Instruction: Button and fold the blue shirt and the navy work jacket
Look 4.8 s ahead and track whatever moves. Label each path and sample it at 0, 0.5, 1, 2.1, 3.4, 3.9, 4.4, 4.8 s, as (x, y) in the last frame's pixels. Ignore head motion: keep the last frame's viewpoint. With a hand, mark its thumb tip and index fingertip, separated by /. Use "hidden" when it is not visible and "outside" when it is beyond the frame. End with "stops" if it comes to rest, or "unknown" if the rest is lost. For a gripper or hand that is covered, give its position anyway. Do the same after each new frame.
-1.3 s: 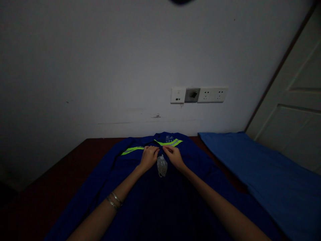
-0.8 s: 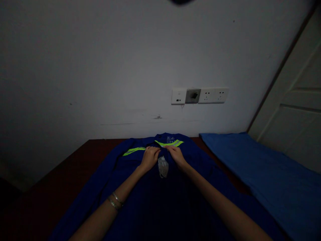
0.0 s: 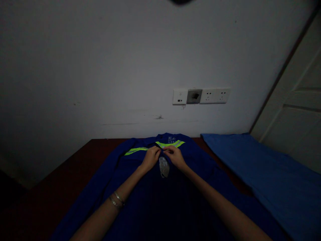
left hand: (160, 151)/(162, 153) (162, 151)/(163, 154) (161, 149)/(161, 153) (160, 150)/(159, 154) (160, 152)/(159, 156) (160, 150)/(160, 152) (151, 148)/(151, 150) (153, 153)/(153, 147)

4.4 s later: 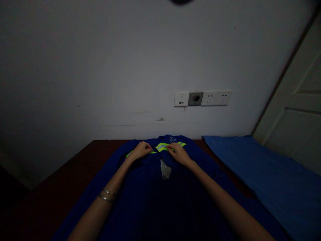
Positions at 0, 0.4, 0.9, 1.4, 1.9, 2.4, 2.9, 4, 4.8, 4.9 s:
navy work jacket with reflective stripes: (164, 185) (164, 186) (164, 191) stops
left hand: (153, 150)/(152, 151) (155, 154)/(154, 149) (156, 170)/(157, 172) (157, 172)/(159, 172) (157, 171)/(158, 171) (160, 165)/(162, 162) (163, 165)/(165, 165) (161, 163)/(163, 163) stops
right hand: (168, 149)/(166, 149) (164, 157)/(166, 154) (169, 158)/(168, 156) (177, 162)/(173, 161) (175, 162)/(171, 161) (164, 167)/(163, 160) (165, 165)/(163, 162) (178, 159)/(175, 158) (171, 178)/(173, 175) (172, 178)/(173, 175)

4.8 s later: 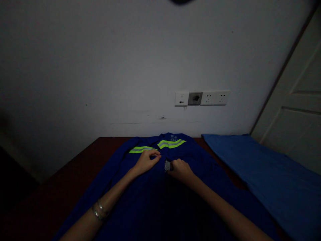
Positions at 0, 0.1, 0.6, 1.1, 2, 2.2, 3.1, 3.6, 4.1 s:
right hand: (170, 171)/(172, 168) (171, 171)/(172, 168) (177, 160)/(179, 162) (180, 160)/(177, 154) (175, 159)/(176, 160) (174, 154)/(175, 155) (171, 151)/(170, 152) (171, 152)/(169, 152) (169, 154)/(167, 153)

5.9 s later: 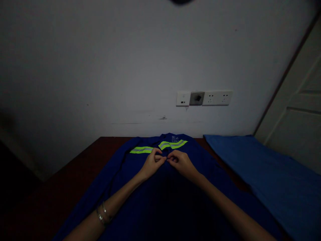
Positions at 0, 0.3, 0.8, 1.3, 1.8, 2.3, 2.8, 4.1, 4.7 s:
left hand: (165, 158)/(162, 154) (165, 158)/(162, 154) (165, 158)/(163, 152) (165, 158)/(164, 152) (166, 164)/(170, 160) (164, 164)/(168, 163) (164, 162)/(166, 161) (166, 162)/(165, 163) (165, 161)/(167, 156)

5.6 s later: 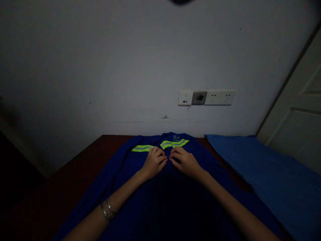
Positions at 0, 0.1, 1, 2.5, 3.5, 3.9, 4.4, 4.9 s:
navy work jacket with reflective stripes: (168, 181) (168, 181) (168, 181) (168, 181) (167, 189) (166, 192) (166, 194) (166, 194)
left hand: (167, 160)/(168, 160) (168, 161)/(169, 161) (168, 159)/(168, 160) (167, 156)/(168, 157) (163, 180)/(167, 181) (161, 195)/(162, 193) (162, 188)/(164, 187) (164, 174)/(167, 172)
right hand: (172, 160)/(170, 159) (171, 161)/(170, 159) (172, 159)/(170, 158) (174, 159)/(170, 154) (178, 165)/(174, 163) (181, 176)/(176, 176) (179, 177)/(174, 173) (169, 180)/(169, 173)

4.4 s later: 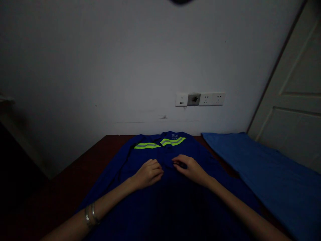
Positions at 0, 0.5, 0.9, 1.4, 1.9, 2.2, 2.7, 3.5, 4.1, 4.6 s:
navy work jacket with reflective stripes: (166, 179) (165, 177) (165, 177) (165, 176) (166, 176) (165, 177) (166, 181) (166, 189) (166, 185) (166, 179)
left hand: (162, 175)/(164, 175) (163, 161)/(166, 160) (166, 159)/(168, 159) (164, 163)/(165, 160) (162, 162)/(163, 160) (162, 162)/(163, 159) (162, 164)/(163, 162) (164, 171)/(166, 170) (166, 169)/(168, 168) (169, 164)/(171, 165)
right hand: (176, 166)/(172, 162) (167, 166)/(168, 161) (167, 163)/(168, 162) (170, 163)/(169, 163) (174, 181)/(176, 179) (172, 180)/(174, 179) (175, 182)/(175, 181) (186, 177)/(177, 170) (181, 173)/(180, 178) (179, 155)/(175, 156)

